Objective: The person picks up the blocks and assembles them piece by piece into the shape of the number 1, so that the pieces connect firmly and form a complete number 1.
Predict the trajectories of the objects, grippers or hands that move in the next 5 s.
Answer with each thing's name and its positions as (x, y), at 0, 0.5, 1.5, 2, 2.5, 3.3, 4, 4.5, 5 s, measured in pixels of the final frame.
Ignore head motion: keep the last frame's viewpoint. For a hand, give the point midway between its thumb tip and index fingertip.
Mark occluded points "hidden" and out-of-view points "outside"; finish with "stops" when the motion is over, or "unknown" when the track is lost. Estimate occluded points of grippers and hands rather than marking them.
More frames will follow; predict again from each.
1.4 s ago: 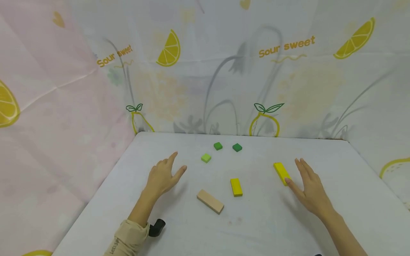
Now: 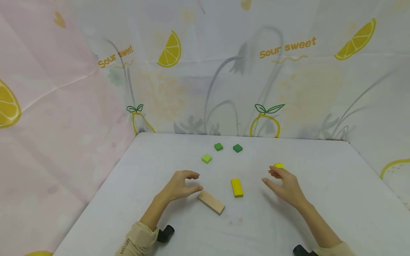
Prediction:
natural wood rectangular block: (211, 202) (211, 202) (211, 202) (211, 202) (212, 202) (213, 203) (232, 204) stops
left hand: (197, 183) (202, 189) (205, 197) (206, 200) (204, 201) (200, 201) (218, 205) stops
right hand: (264, 175) (254, 176) (243, 181) (237, 185) (236, 188) (235, 190) stops

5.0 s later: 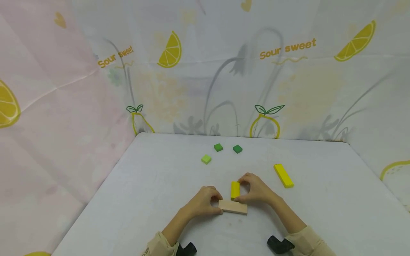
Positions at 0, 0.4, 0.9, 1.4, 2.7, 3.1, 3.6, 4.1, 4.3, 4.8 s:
right hand: (233, 193) (233, 193) (233, 193) (234, 193) (232, 194) (231, 194) (231, 194) (231, 194) (232, 192) (247, 181)

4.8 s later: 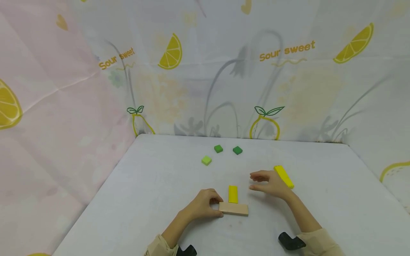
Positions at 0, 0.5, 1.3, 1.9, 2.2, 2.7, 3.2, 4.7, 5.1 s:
right hand: (247, 182) (260, 176) (278, 170) (284, 172) (281, 173) stops

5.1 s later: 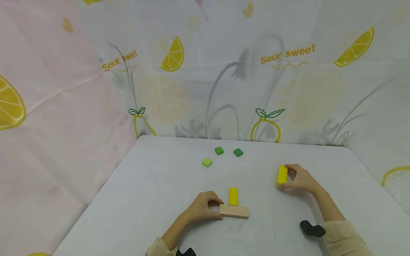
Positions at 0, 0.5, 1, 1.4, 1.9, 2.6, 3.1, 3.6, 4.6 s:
long yellow block: (282, 176) (275, 176) (268, 175) (263, 173) (254, 174) (246, 173) (240, 172) (236, 171) (233, 173)
right hand: (280, 177) (273, 177) (266, 175) (260, 174) (251, 174) (242, 173) (237, 172) (233, 171) (230, 172)

